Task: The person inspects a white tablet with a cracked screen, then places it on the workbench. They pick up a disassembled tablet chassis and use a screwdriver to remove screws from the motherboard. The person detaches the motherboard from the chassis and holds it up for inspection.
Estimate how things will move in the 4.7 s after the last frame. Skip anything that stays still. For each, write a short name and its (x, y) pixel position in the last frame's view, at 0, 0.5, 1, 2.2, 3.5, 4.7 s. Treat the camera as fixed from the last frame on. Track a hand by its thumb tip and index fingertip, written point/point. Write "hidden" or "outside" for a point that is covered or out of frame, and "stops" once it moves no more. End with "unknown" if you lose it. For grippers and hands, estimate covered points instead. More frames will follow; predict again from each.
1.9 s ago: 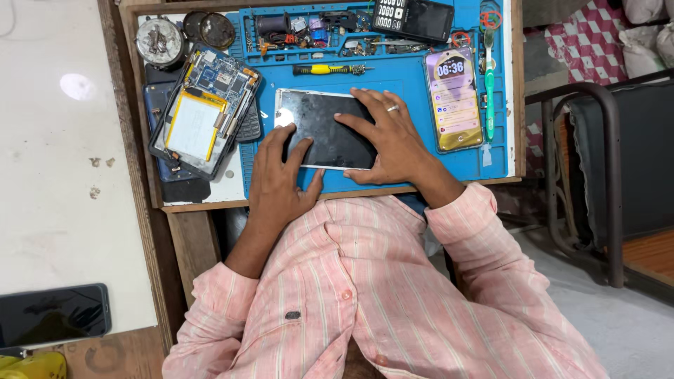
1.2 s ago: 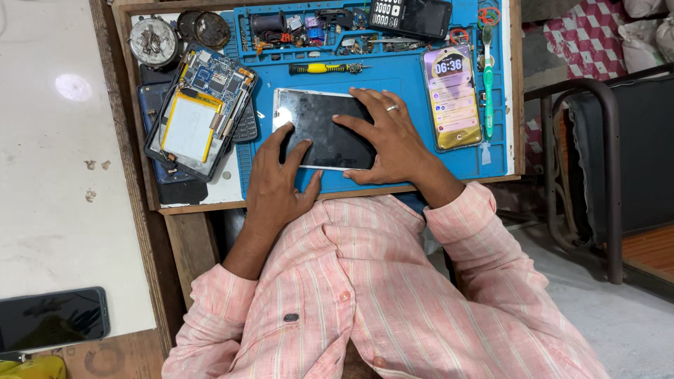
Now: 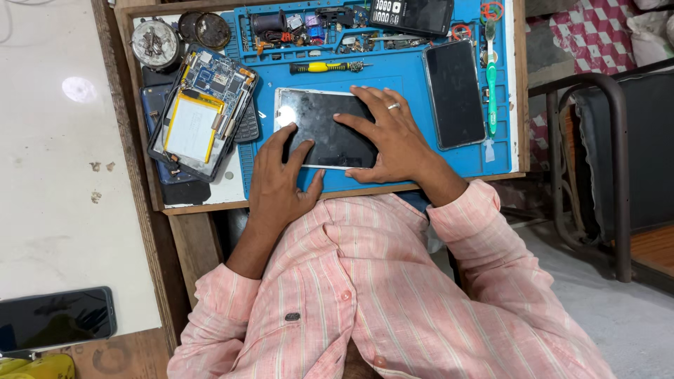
white tablet with cracked screen: (332, 130) (333, 130) (333, 130) (332, 128) (330, 128) (318, 113)
left hand: (321, 172)/(310, 141) (321, 172)/(311, 140) (321, 172)/(310, 140) (321, 170)/(309, 139) (320, 171)/(307, 139) (293, 137)/(286, 115)
right hand: (347, 174)/(337, 117) (347, 175)/(338, 118) (346, 176)/(337, 117) (348, 173)/(339, 115) (349, 174)/(339, 118) (344, 157)/(370, 84)

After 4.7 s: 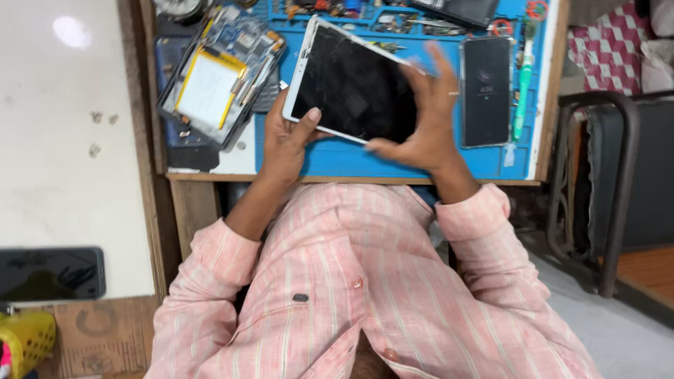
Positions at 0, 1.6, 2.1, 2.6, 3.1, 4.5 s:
white tablet with cracked screen: (356, 86) (227, 95) (231, 114) (210, 111) stops
open tablet chassis with battery and motherboard: (221, 76) (90, 104) (201, 70) (270, 71) (362, 108) (368, 112)
left hand: (317, 110)/(311, 85) (104, 73)/(41, 43) (222, 93)/(175, 30) (283, 103)/(246, 31) (370, 151)/(386, 74) (348, 153)/(339, 112)
right hand: (370, 139)/(414, 64) (272, 137)/(285, 129) (247, 181)/(234, 153) (259, 203)/(265, 173) (432, 135)/(430, 123) (392, 131)/(390, 127)

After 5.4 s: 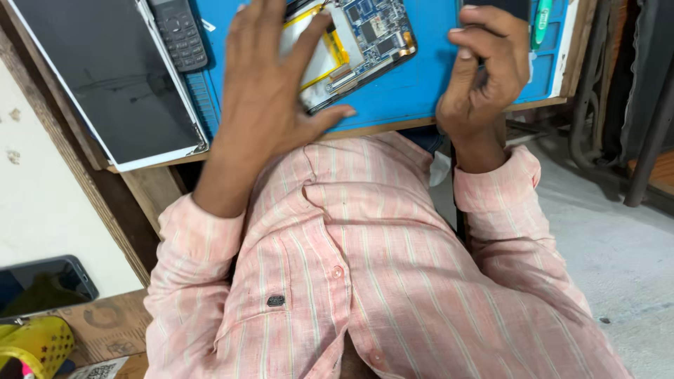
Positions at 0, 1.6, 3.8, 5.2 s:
open tablet chassis with battery and motherboard: (332, 51) (315, 61) stops
left hand: (343, 111)/(319, 22) (329, 116)/(331, 30) (328, 122)/(319, 82) (316, 106)/(302, 101)
right hand: (468, 39)/(457, 32) (388, 27)/(384, 17) unknown

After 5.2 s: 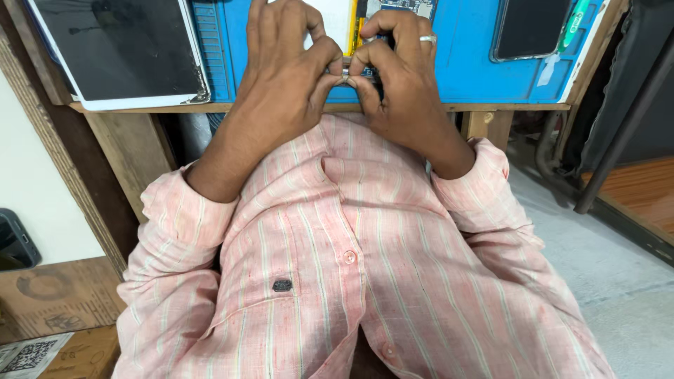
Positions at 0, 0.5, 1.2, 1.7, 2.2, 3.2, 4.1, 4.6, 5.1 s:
left hand: (337, 79)/(326, 72) (339, 91)/(331, 61) (336, 75)/(338, 60) (345, 80)/(336, 64) (336, 75)/(337, 66) (361, 84)/(349, 66) (349, 91)/(340, 64) (326, 68)/(331, 68) (332, 87)/(334, 74)
right hand: (352, 79)/(365, 77) (361, 67)/(362, 57) (355, 59)/(356, 51) (354, 69)/(354, 53) (358, 76)/(357, 61) (356, 69)/(362, 54) (376, 59)/(382, 48) (426, 69)/(425, 60) (396, 101)/(415, 67)

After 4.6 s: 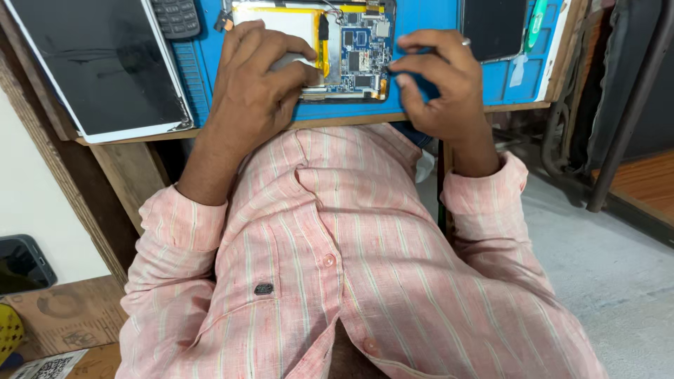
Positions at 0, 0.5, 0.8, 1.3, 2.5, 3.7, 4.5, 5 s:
left hand: (303, 81)/(306, 81) (310, 99)/(310, 86) (312, 93)/(311, 82) (317, 97)/(313, 84) (311, 102)/(316, 84) (315, 98)/(312, 86) (311, 100)/(314, 95) (314, 107)/(315, 92)
right hand: (401, 73)/(398, 65) (375, 106)/(389, 72) (374, 104)/(388, 78) (388, 89)/(400, 55) (391, 76)/(399, 28) (367, 108)/(400, 19) (363, 109)/(400, 20) unknown

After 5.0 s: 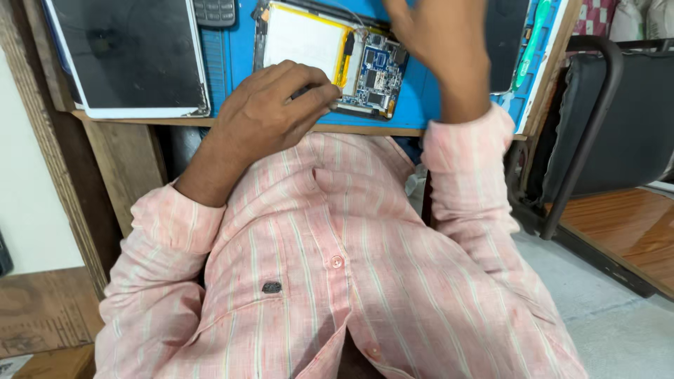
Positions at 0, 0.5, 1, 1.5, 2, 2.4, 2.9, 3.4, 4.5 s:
yellow and black screwdriver: hidden hidden (457, 85) (447, 86) (446, 86) (444, 86) (438, 87) (442, 86) (431, 98)
left hand: (327, 107)/(332, 93) (323, 105)/(323, 85) (324, 102)/(319, 87) (325, 102)/(319, 85) (325, 103)/(318, 87) (325, 102)/(316, 87) (326, 100)/(315, 87) (328, 107)/(322, 91) (346, 109)/(346, 93)

